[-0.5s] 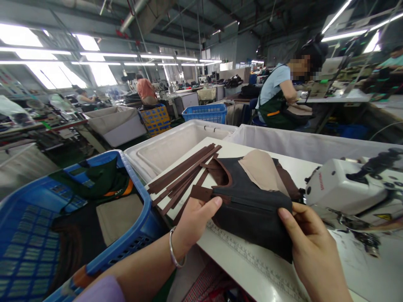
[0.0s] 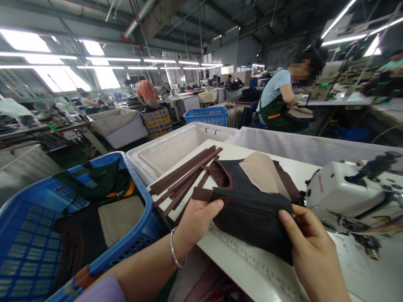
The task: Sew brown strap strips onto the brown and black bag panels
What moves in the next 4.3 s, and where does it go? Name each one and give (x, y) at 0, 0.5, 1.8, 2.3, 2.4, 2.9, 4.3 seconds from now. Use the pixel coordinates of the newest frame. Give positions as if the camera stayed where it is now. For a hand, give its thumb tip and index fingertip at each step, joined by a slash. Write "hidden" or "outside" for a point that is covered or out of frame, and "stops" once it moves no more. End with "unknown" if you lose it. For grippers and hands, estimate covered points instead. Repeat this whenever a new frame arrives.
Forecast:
brown and black bag panel: (249, 201) (255, 200) (281, 150) (274, 167) (272, 168) (273, 167) (263, 195)
left hand: (225, 198)/(232, 191) (235, 200)/(241, 193) (275, 132)/(270, 136) (248, 197)/(258, 188) (256, 210)/(267, 190) (279, 179)/(270, 174) (256, 235)/(254, 229)
right hand: (283, 217)/(282, 208) (285, 214)/(283, 208) (256, 237)/(245, 226) (253, 237)/(242, 228) (251, 238)/(239, 230) (252, 235)/(241, 230) (268, 195)/(269, 192)

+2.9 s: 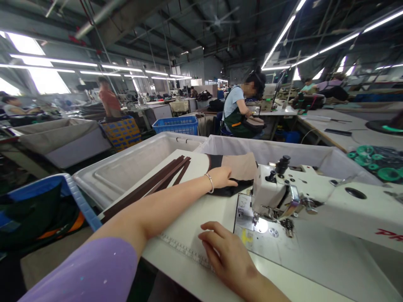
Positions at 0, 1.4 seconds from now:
brown and black bag panel: (232, 172) (221, 200)
left hand: (237, 182)/(230, 178) (216, 241)/(215, 235)
right hand: (209, 243)/(200, 240) (226, 199)/(227, 195)

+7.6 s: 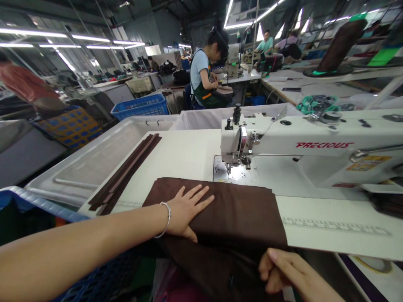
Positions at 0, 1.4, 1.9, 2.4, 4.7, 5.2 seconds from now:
brown and black bag panel: (220, 222) (252, 213) (236, 200) (247, 194) (252, 205) (252, 205)
brown strap strip: hidden hidden hidden hidden (131, 161) (190, 197)
left hand: (198, 243)/(215, 198) (260, 189)/(253, 185) (218, 211)/(224, 191) (225, 201)/(226, 183) (135, 161)/(135, 168) (184, 189)/(186, 197)
right hand: (273, 255)/(262, 275) (278, 277)/(285, 296) (239, 200)/(239, 185) (248, 201)/(249, 179) unknown

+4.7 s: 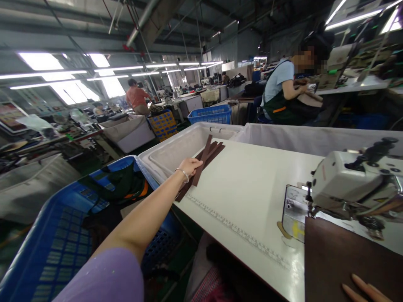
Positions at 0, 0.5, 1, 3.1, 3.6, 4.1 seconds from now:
brown and black bag panel: (353, 264) (353, 264) (353, 264) outside outside outside
brown strap strip: (201, 161) (256, 224) (249, 263) hidden hidden (285, 244)
left hand: (204, 162)/(202, 168) (254, 213)/(251, 221) (276, 211)/(283, 204) unknown

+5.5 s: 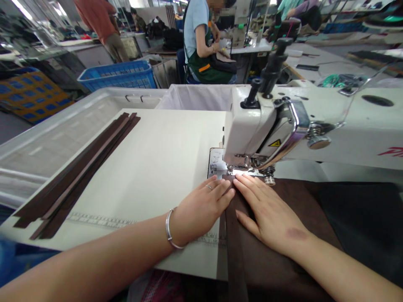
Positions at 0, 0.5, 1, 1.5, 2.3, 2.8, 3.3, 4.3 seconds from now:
brown and black bag panel: (302, 235) (303, 234) (308, 238) (309, 242) (300, 243) (294, 240) (341, 284) outside
brown strap strip: (233, 239) (236, 239) (236, 240) (236, 239) (230, 237) (230, 237) hidden outside
right hand: (240, 210)/(236, 181) (240, 206)/(235, 178) (240, 206)/(235, 178) (241, 204)/(235, 178) outside/(398, 247) (395, 231)/(397, 232) outside outside

